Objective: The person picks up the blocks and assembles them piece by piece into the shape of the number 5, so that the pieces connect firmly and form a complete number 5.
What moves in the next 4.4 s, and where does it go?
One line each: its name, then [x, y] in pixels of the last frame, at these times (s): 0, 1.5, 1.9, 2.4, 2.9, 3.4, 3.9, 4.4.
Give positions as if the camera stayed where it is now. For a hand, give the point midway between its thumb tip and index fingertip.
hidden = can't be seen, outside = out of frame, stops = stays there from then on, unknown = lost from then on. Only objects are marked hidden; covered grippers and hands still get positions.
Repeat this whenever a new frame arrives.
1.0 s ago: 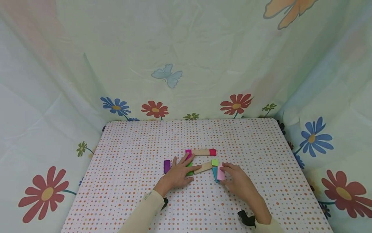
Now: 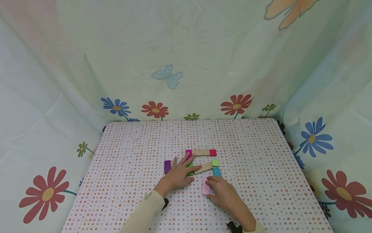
light pink rectangular block: [206, 188] [206, 187] [206, 187] [206, 187] [206, 187] [206, 191] [207, 197] [208, 196]
right hand: [214, 190] [223, 169] stops

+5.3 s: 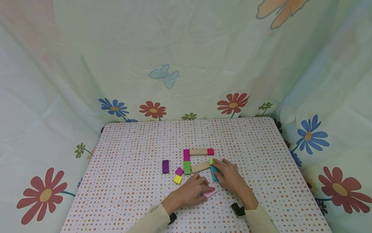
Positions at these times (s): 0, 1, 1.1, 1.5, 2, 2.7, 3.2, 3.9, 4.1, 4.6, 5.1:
dark purple rectangular block: [166, 166] [166, 166] [166, 166] [166, 166] [166, 166] [166, 166] [166, 167] [166, 167] [165, 167] [169, 167] [197, 193]
left hand: [220, 194] [223, 190] [223, 190] [224, 191] [224, 191] [208, 179] [183, 167] [177, 167] [176, 167] [180, 167] [207, 194]

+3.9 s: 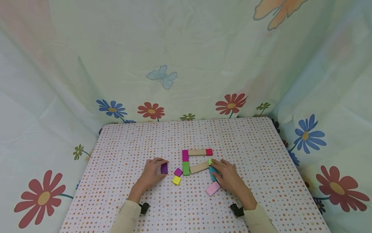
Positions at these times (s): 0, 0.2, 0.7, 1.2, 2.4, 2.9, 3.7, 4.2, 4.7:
dark purple rectangular block: [164, 168] [164, 168] [168, 168] [196, 194] [195, 196] [199, 194] [201, 197] stops
left hand: [176, 168] [174, 167] [178, 168] [206, 194] [205, 193] [207, 194] [209, 199] stops

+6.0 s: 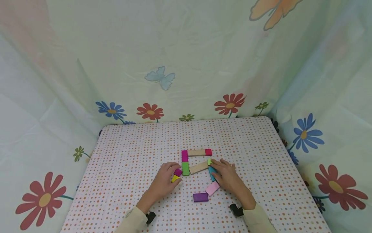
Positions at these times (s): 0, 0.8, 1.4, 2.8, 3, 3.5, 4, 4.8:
small yellow square block: [175, 179] [175, 178] [172, 177] [185, 198] [185, 198] [186, 201] stops
left hand: [190, 174] [184, 177] [181, 177] [195, 199] [194, 199] [196, 201] stops

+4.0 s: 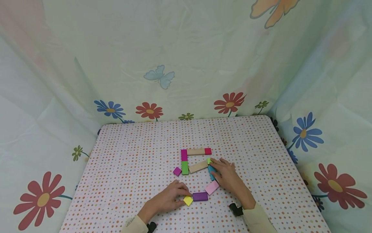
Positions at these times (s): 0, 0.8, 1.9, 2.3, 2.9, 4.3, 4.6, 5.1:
small magenta square block: [177, 172] [177, 172] [177, 172] [177, 172] [177, 171] [175, 184] [178, 188] [182, 190]
left hand: [198, 199] [198, 199] [189, 180] [185, 175] [185, 174] [183, 185] [186, 189] [190, 191]

